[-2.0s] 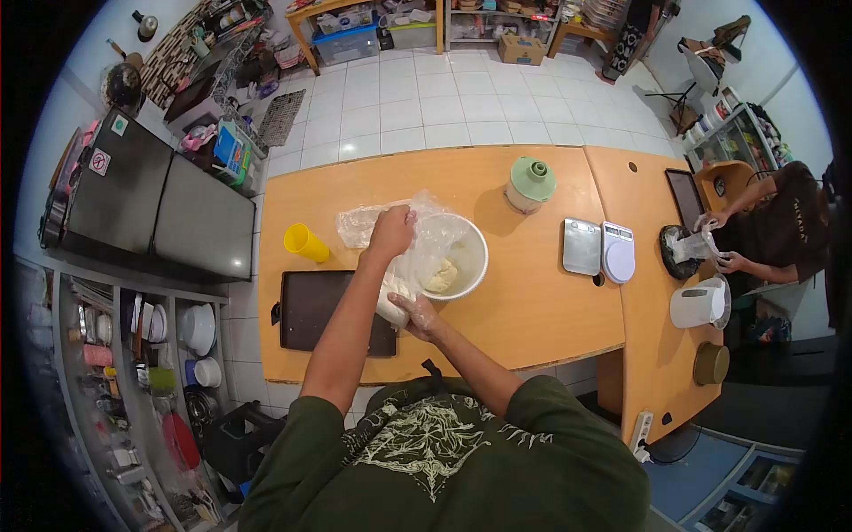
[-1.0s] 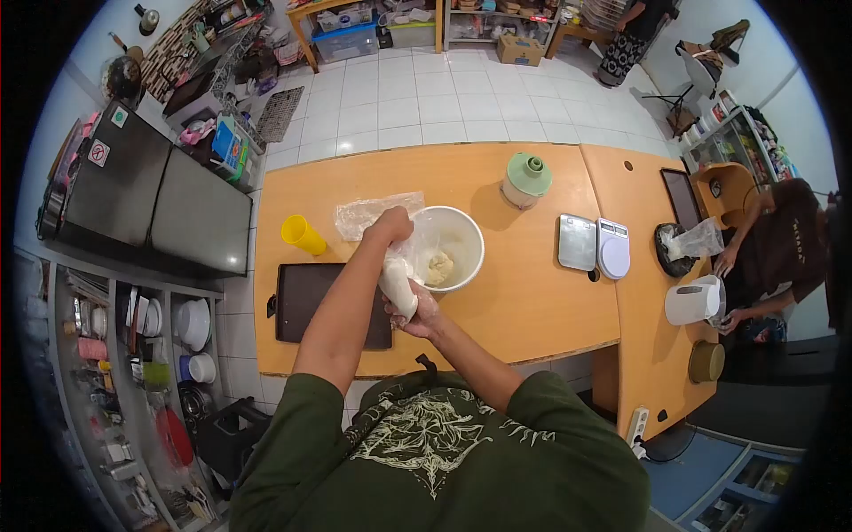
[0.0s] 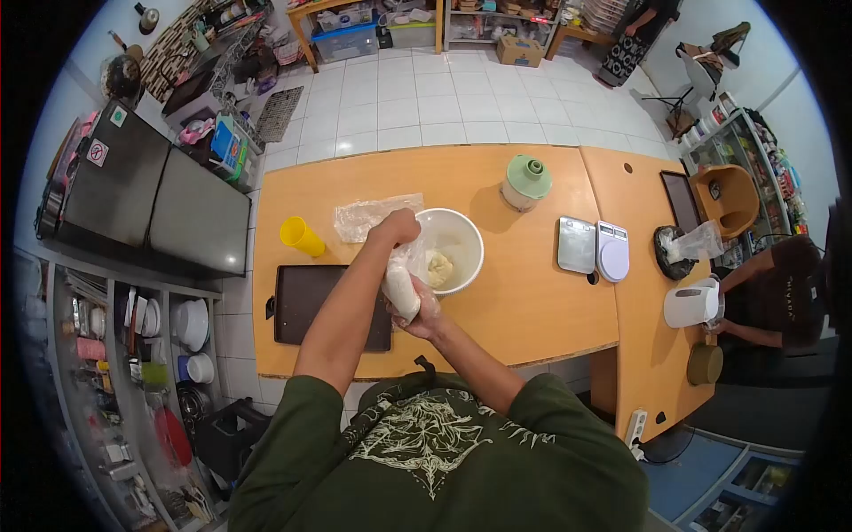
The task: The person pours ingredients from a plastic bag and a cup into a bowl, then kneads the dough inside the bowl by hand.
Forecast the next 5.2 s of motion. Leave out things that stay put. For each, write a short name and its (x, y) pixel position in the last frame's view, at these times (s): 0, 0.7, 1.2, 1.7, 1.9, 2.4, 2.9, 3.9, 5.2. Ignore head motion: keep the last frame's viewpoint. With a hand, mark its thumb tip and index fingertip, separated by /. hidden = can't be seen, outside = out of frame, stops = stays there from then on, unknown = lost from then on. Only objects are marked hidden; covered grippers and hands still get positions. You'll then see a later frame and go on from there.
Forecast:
clear plastic bag of flour: (402, 277) (400, 278) (402, 279) (403, 279) (404, 278) (403, 278) (405, 279) (405, 275) (354, 210)
left hand: (413, 222)/(407, 229) (407, 223)/(402, 235) (407, 223)/(400, 227) (404, 228)/(399, 232) (403, 227)/(399, 233) (402, 224)/(398, 233) (403, 227)/(400, 233) (402, 223)/(403, 231) (307, 198)/(316, 193)
right hand: (409, 266)/(387, 272) (403, 268)/(387, 276) (404, 270)/(390, 277) (406, 269)/(391, 277) (406, 271)/(392, 277) (403, 271)/(390, 278) (403, 272)/(389, 280) (399, 286)/(392, 286) (353, 223)/(375, 225)

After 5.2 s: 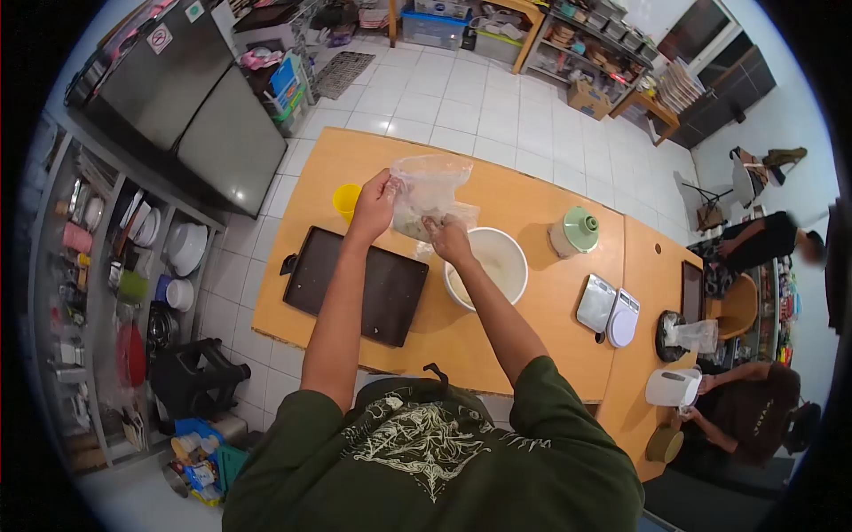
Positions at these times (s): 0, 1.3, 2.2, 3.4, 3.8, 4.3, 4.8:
clear plastic bag of flour: (423, 202) (398, 215) stops
yellow plastic cup: (347, 202) (347, 202) (349, 208) (458, 256) (452, 255) stops
left hand: (396, 176)/(406, 174) (380, 202)/(378, 214) (366, 212)/(348, 197) (460, 274)/(463, 237) (459, 271)/(462, 235) stops
right hand: (422, 215)/(439, 225) (409, 198)/(420, 207) (396, 191)/(409, 169) (498, 232)/(482, 235) (493, 237)/(479, 239) stops

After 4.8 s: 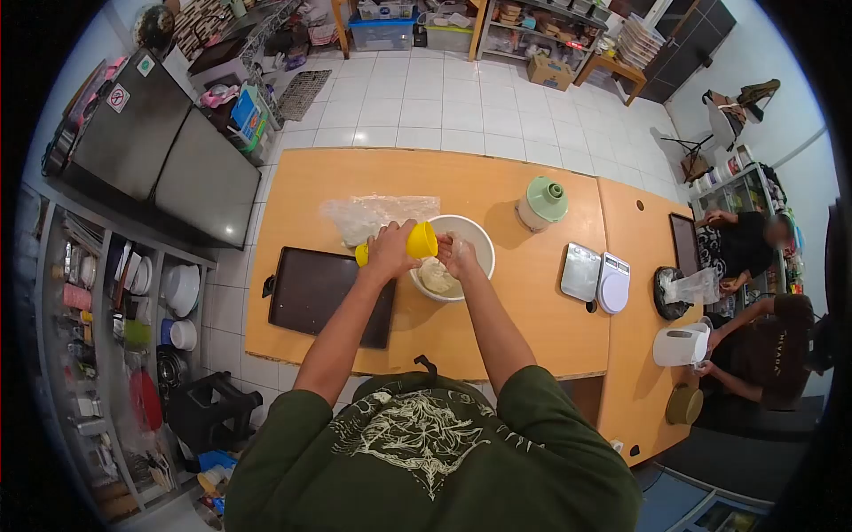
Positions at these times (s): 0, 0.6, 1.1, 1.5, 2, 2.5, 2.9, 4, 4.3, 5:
yellow plastic cup: (405, 243) (389, 233) (381, 227) (387, 231) stops
lump of pale dough: (435, 275) (435, 275) (435, 275) (435, 275) (428, 271) (426, 267) (432, 272) (438, 286) (450, 284) (449, 266)
left hand: (414, 259)/(413, 221) (395, 249)/(386, 217) (392, 235)/(380, 214) (397, 241)/(384, 218) (408, 260)/(396, 253) (414, 260)/(408, 255) stops
right hand: (449, 227)/(437, 233) (439, 238)/(444, 243) (441, 242)/(445, 244) (445, 243)/(449, 242) (430, 277)/(435, 258) (430, 276)/(437, 257) (434, 282)/(440, 266) (445, 298)/(440, 290) (461, 289)/(453, 273) (447, 272)/(457, 251)

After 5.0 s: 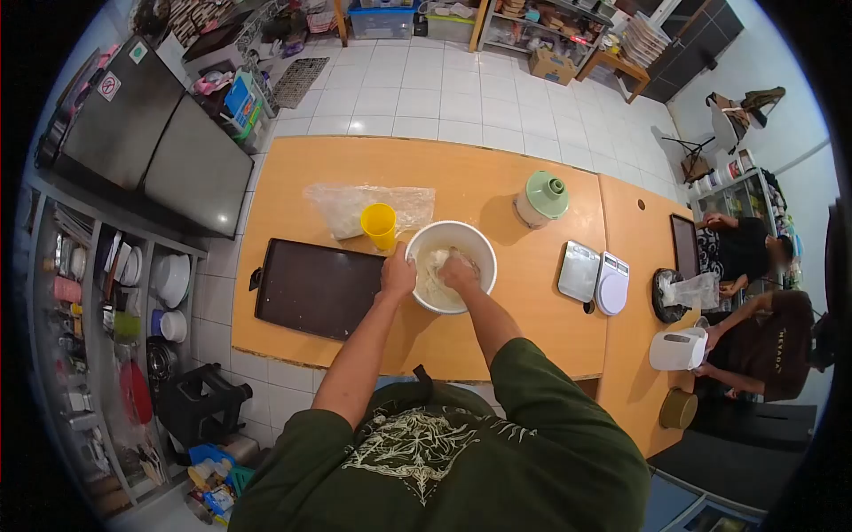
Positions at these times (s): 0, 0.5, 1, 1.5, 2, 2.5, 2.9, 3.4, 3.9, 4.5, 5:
lump of pale dough: (442, 262) (437, 268) (424, 267) (431, 267) (429, 275) (426, 284) (437, 270) (430, 275) (431, 289) (441, 274) (442, 276)
right hand: (440, 267)/(451, 246) (440, 276)/(449, 250) (427, 274)/(430, 266) (441, 274)/(440, 278) (425, 261)/(428, 258) (423, 287)/(430, 279) (440, 254)/(446, 248) (419, 263)/(425, 260) (442, 297)/(441, 281) (439, 255)/(445, 248) (454, 271)/(457, 266)

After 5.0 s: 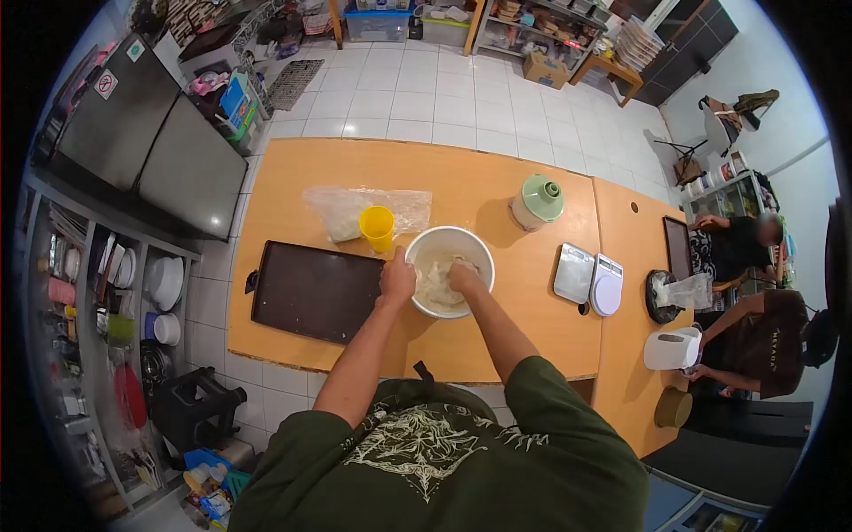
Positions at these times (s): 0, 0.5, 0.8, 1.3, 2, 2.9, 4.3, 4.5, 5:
lump of pale dough: (439, 278) (426, 291) (424, 283) (426, 285) (437, 289) (440, 280) (428, 290) (428, 284) (432, 283)
right hand: (451, 274)/(453, 269) (437, 301)/(439, 289) (424, 300)/(427, 295) (414, 258)/(413, 264) (439, 294)/(437, 276) (430, 275)/(434, 274) (435, 296)/(437, 284) (428, 286)/(435, 272) (425, 280)/(429, 274)

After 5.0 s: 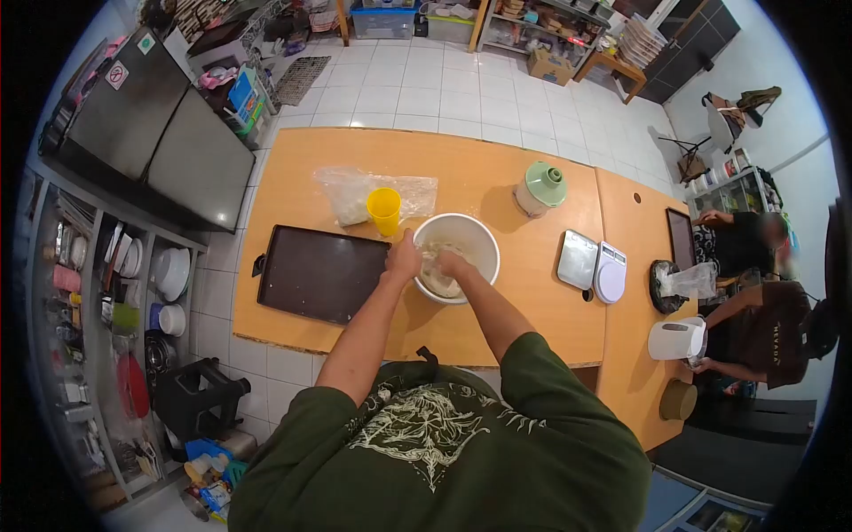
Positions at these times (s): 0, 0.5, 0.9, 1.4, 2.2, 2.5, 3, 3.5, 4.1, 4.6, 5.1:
right hand: (430, 263)/(434, 258) (445, 281)/(445, 271) (428, 255)/(429, 253) (451, 245)/(456, 243) (424, 274)/(431, 270) (410, 259)/(422, 255) (448, 238)/(441, 238) (441, 249)/(447, 244) (434, 281)/(433, 268) (433, 250)/(440, 239) (434, 264)/(436, 254)

